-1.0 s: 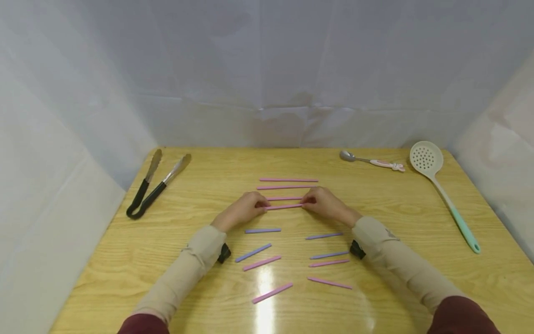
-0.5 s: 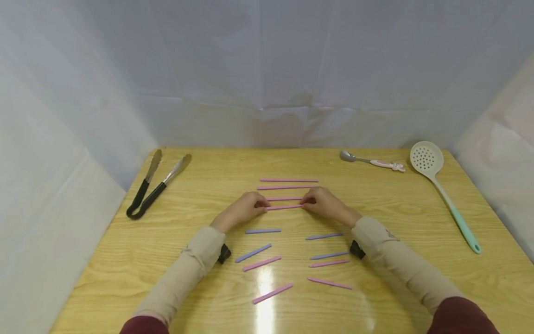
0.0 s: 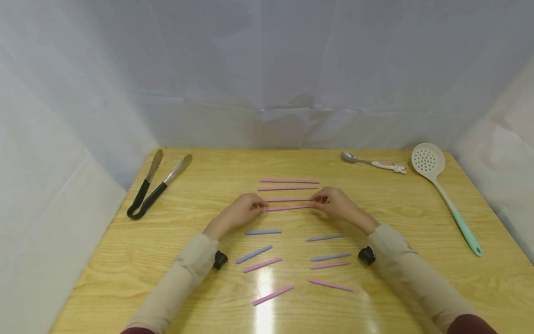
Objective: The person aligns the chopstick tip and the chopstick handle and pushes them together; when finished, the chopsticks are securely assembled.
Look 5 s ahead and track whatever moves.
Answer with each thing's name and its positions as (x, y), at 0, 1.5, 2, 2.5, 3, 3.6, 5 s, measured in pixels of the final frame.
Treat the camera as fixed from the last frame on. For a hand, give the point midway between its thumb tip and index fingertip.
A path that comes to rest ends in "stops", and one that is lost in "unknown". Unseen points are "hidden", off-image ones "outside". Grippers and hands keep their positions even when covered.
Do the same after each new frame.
blue chopstick handle: (264, 232) (268, 231) (275, 226) (278, 226) (278, 227) (279, 225) (276, 222)
blue chopstick tip: (325, 238) (320, 237) (311, 228) (309, 228) (305, 226) (305, 224) (305, 221)
left hand: (260, 208) (259, 228) (266, 225) (269, 225) (269, 224) (271, 224) (268, 220)
right hand: (302, 203) (312, 236) (305, 227) (303, 227) (301, 225) (300, 224) (304, 220)

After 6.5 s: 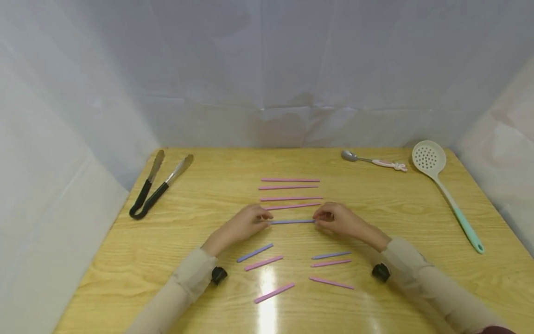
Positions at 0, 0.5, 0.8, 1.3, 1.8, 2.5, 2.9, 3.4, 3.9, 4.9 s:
blue chopstick handle: (255, 252) (255, 252) (255, 252) (258, 251) (260, 249) (275, 239) stops
blue chopstick tip: (331, 255) (331, 255) (331, 255) (326, 257) (325, 253) (311, 235) stops
left hand: (265, 220) (257, 236) (255, 243) (255, 249) (256, 245) (270, 237) stops
right hand: (307, 219) (313, 235) (316, 247) (318, 253) (317, 251) (301, 235) stops

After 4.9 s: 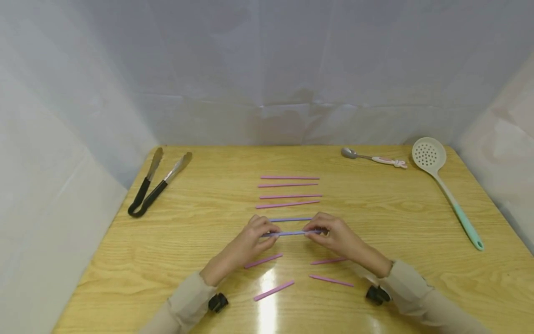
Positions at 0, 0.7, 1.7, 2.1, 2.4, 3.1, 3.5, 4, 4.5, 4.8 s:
left hand: (272, 233) (274, 233) (263, 232) (263, 232) (263, 231) (263, 230) (262, 229) (260, 245) (258, 259) (258, 259)
right hand: (298, 232) (300, 232) (301, 228) (300, 228) (299, 226) (299, 226) (301, 224) (311, 242) (316, 259) (318, 259)

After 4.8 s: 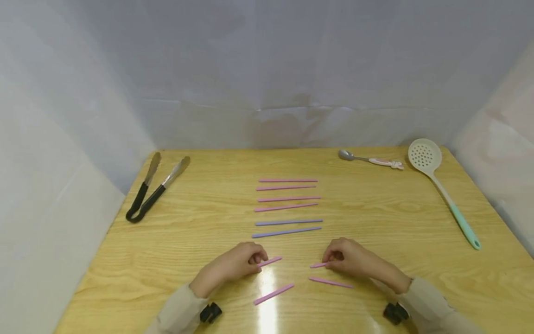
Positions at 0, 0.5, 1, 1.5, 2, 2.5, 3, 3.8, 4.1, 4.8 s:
pink chopstick handle: (264, 263) (272, 255) (277, 251) (277, 251) (279, 244) (280, 245) (282, 245) (280, 242) (280, 247) (280, 247)
pink chopstick tip: (327, 264) (317, 252) (312, 251) (310, 248) (313, 243) (313, 244) (314, 246) (313, 239) (314, 243) (314, 244)
left hand: (257, 262) (265, 252) (270, 250) (270, 250) (274, 244) (274, 245) (276, 245) (273, 240) (272, 246) (272, 247)
right hand: (317, 261) (308, 251) (304, 250) (302, 246) (303, 243) (301, 244) (303, 245) (306, 237) (306, 242) (305, 242)

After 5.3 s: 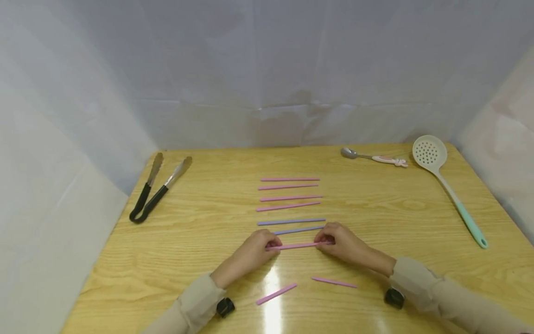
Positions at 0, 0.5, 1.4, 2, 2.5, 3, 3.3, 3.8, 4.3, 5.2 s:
pink chopstick handle: (277, 293) (277, 293) (278, 290) (284, 271) (288, 265) (286, 263) (286, 261) (287, 259) (287, 261) (282, 259)
pink chopstick tip: (335, 283) (335, 283) (327, 280) (325, 267) (321, 266) (319, 262) (320, 260) (319, 258) (318, 261) (317, 255)
left hand: (273, 246) (275, 258) (276, 285) (280, 270) (281, 264) (280, 261) (281, 260) (283, 258) (283, 260) (270, 258)
right hand: (308, 242) (312, 257) (315, 276) (311, 264) (308, 264) (309, 259) (308, 258) (307, 258) (306, 260) (307, 254)

